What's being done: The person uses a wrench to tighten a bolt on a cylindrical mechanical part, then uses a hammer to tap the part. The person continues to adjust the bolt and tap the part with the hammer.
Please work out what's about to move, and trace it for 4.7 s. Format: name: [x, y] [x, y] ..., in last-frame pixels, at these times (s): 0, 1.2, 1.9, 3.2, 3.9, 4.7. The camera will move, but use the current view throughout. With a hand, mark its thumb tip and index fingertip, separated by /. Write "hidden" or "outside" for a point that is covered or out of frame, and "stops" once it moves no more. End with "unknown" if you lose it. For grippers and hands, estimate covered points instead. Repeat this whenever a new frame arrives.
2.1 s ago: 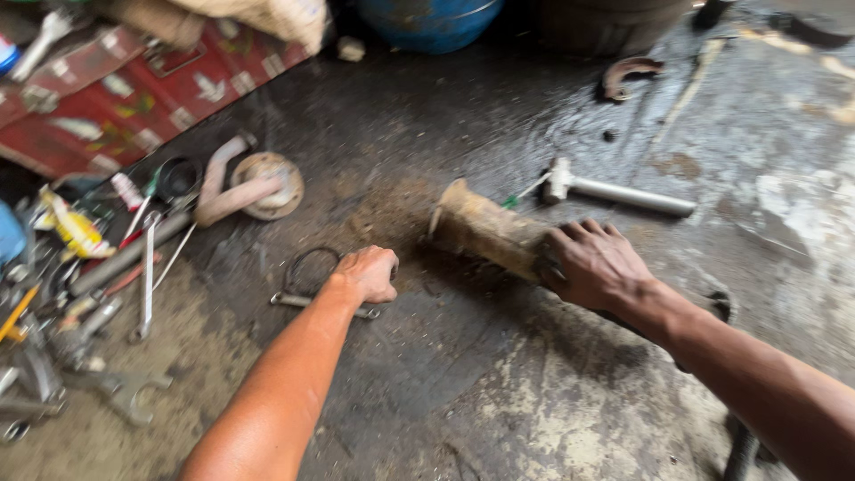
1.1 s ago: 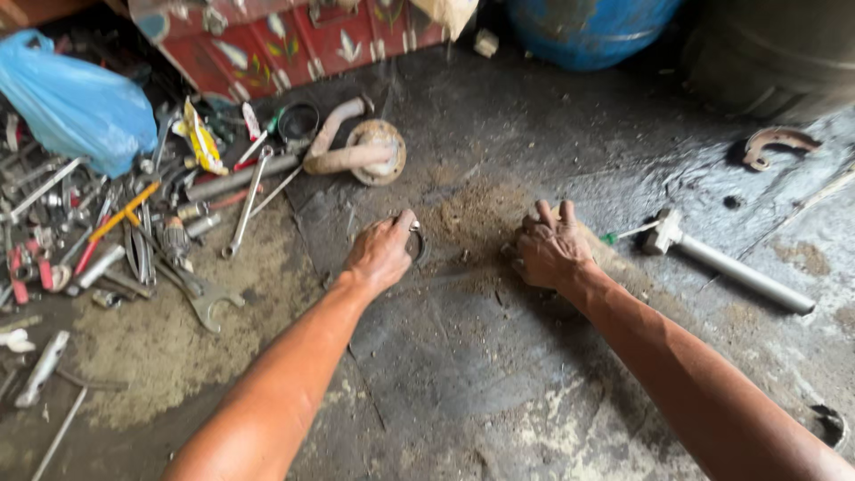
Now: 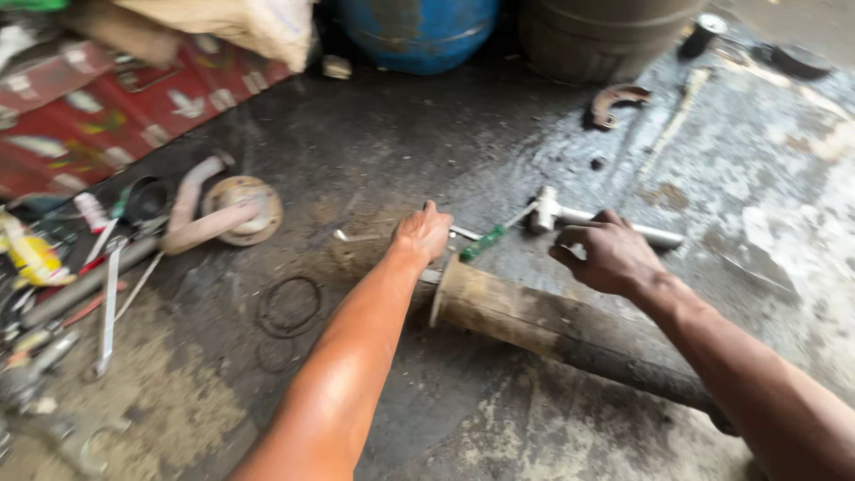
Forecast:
rusty flanged metal cylinder with bent pipe: [574, 334] [540, 331] [524, 319] [519, 334] [517, 327] [503, 317]
long silver ring wrench: [387, 238] [344, 266] [670, 479] outside stops
short silver open-end wrench: [462, 232] [414, 238] [666, 351] [630, 430] [714, 423] [697, 394]
left hand: [434, 237]/[438, 229] [405, 251]/[394, 245] [676, 356]/[670, 367] [636, 425]/[639, 426] [654, 399]/[668, 346] [635, 392]/[658, 345]
right hand: [560, 259]/[552, 252] [779, 428]/[767, 449] [756, 396]/[729, 384] [718, 476]/[724, 465] [724, 440]/[711, 437] [722, 394]/[735, 424]

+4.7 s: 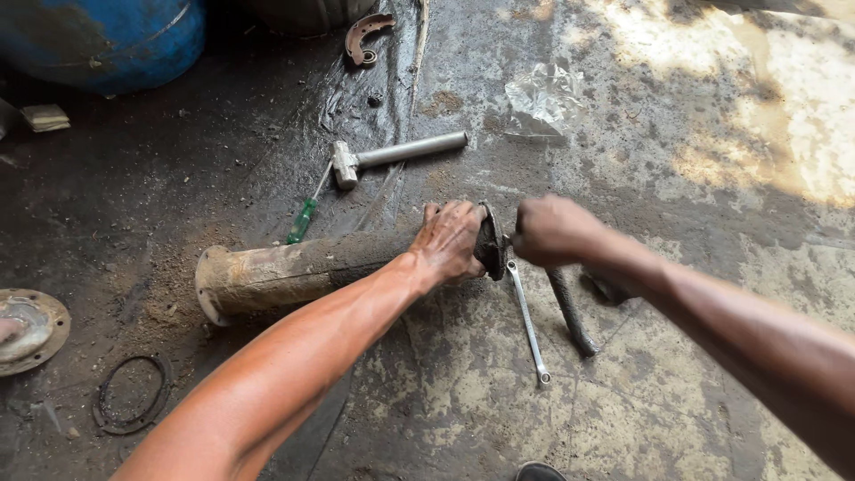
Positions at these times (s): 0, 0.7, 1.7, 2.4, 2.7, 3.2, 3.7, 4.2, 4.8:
short silver open-end wrench: [509, 240] [517, 274] hidden [518, 240] [514, 245] [515, 268] [521, 237] [514, 271] [526, 243]
right hand: [523, 231]/[537, 247] [532, 295]/[534, 279] [529, 228]/[542, 237] [527, 243]/[530, 240] [528, 245]/[541, 267] [522, 282]/[517, 264] [526, 231]/[530, 236] [517, 281]/[513, 282] [536, 245]/[535, 249]

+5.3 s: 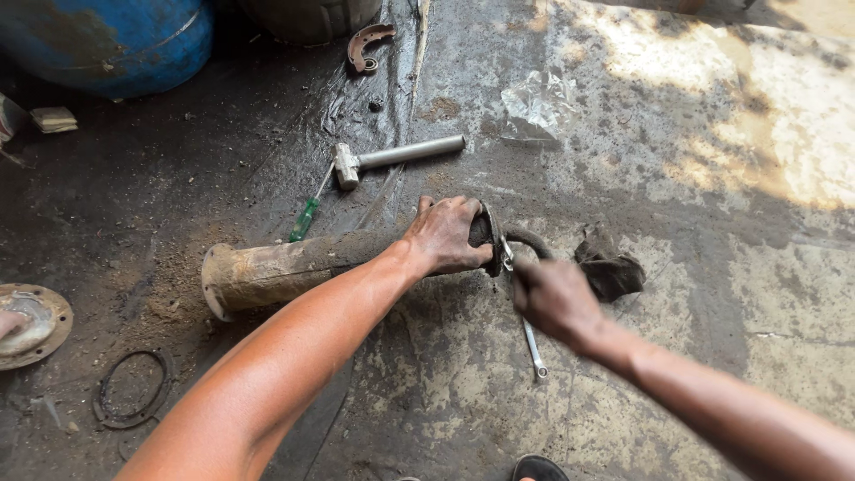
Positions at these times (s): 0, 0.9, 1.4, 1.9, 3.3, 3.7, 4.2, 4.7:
short silver open-end wrench: [510, 261] [523, 284] [529, 296] [530, 295] [481, 296] [482, 267] [483, 227] [517, 262]
dark greasy rag: [608, 266] [590, 217] [561, 310] [549, 321] [510, 282] [513, 278] [478, 198] [433, 354]
left hand: [486, 255]/[473, 229] [465, 286]/[460, 216] [461, 282]/[458, 213] [464, 284]/[460, 214] [463, 281]/[459, 211] [514, 254]/[501, 251] [474, 200]/[478, 198] [430, 330]/[431, 313]
right hand: [516, 271]/[521, 297] [558, 214]/[595, 209] [546, 307]/[553, 311] [545, 301]/[534, 292] [500, 292]/[498, 276] [521, 209]/[518, 237] [482, 230]/[477, 246] [535, 280]/[532, 284]

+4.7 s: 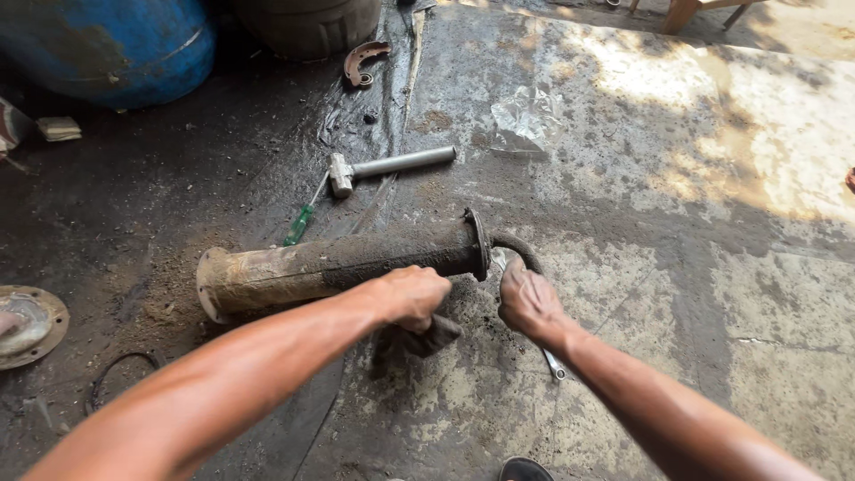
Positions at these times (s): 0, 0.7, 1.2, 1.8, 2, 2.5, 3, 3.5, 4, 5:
long silver ring wrench: [549, 358] [465, 317] [465, 308] [473, 307] stops
short silver open-end wrench: [504, 265] [494, 255] [541, 248] [509, 240] [497, 239] [489, 249] [509, 239] [509, 245] [510, 251] [489, 240]
left hand: [417, 328]/[419, 313] [486, 267]/[492, 276] [464, 251]/[479, 266] [466, 260]/[478, 280] [467, 255]/[478, 281] [471, 266]/[481, 281] [469, 264]/[477, 282] [467, 254]/[478, 282] [469, 265]/[478, 282] [464, 249]/[478, 281]
right hand: [521, 282]/[518, 286] [469, 288]/[481, 272] [527, 256]/[535, 257] [510, 242]/[504, 237] [503, 235]/[507, 241] [504, 255]/[507, 262] [515, 234]/[517, 238] [505, 223]/[512, 227] [515, 258]/[511, 260] [508, 235]/[511, 244]

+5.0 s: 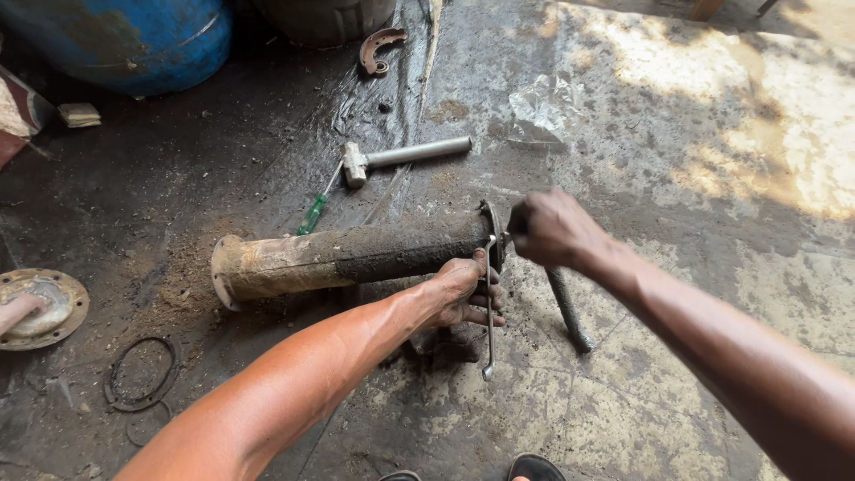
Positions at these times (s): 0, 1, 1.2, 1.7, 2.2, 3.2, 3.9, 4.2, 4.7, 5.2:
short silver open-end wrench: [509, 238] [516, 233] [512, 235] [509, 244] [531, 247] [524, 238] [524, 243] stops
right hand: [528, 233]/[532, 243] [530, 218]/[521, 226] [530, 227]/[514, 231] [524, 251]/[510, 245] [542, 257]/[538, 250] [527, 232]/[530, 247] [529, 248]/[527, 243] [528, 247]/[527, 241] [539, 254]/[523, 236] [550, 251]/[540, 258]

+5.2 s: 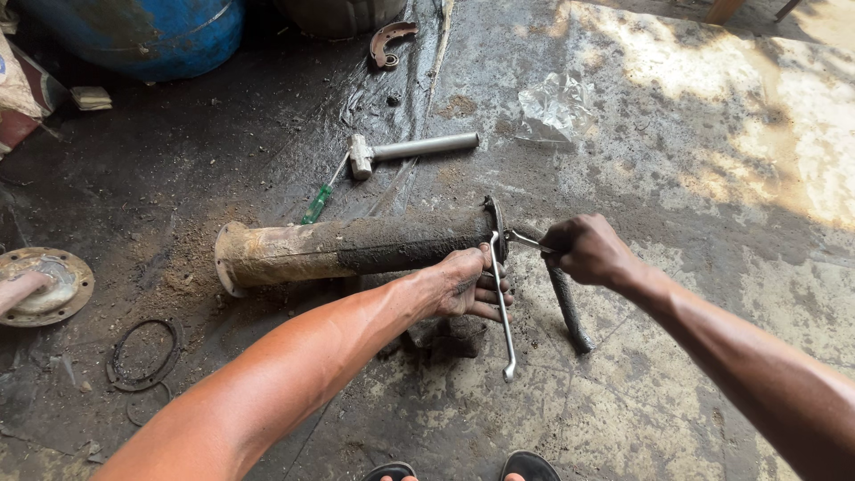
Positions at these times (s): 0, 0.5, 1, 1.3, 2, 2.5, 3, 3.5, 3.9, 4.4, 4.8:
long silver ring wrench: [502, 305] [503, 306] [489, 298] [489, 298] [493, 305] [491, 302] [492, 301] [493, 309] [471, 307] [484, 305] [506, 301]
short silver open-end wrench: [534, 243] [556, 223] [524, 222] [516, 227] [531, 259] [519, 226] [517, 248] [514, 269] [537, 249] [518, 233] [516, 269]
right hand: [555, 249]/[546, 256] [573, 233]/[567, 230] [540, 205]/[548, 221] [535, 206]/[546, 225] [545, 270]/[543, 276] [539, 208]/[552, 218] [525, 250]/[526, 263] [531, 287]/[533, 292] [546, 250]/[542, 256] [529, 218]/[545, 226] [519, 279]/[528, 291]

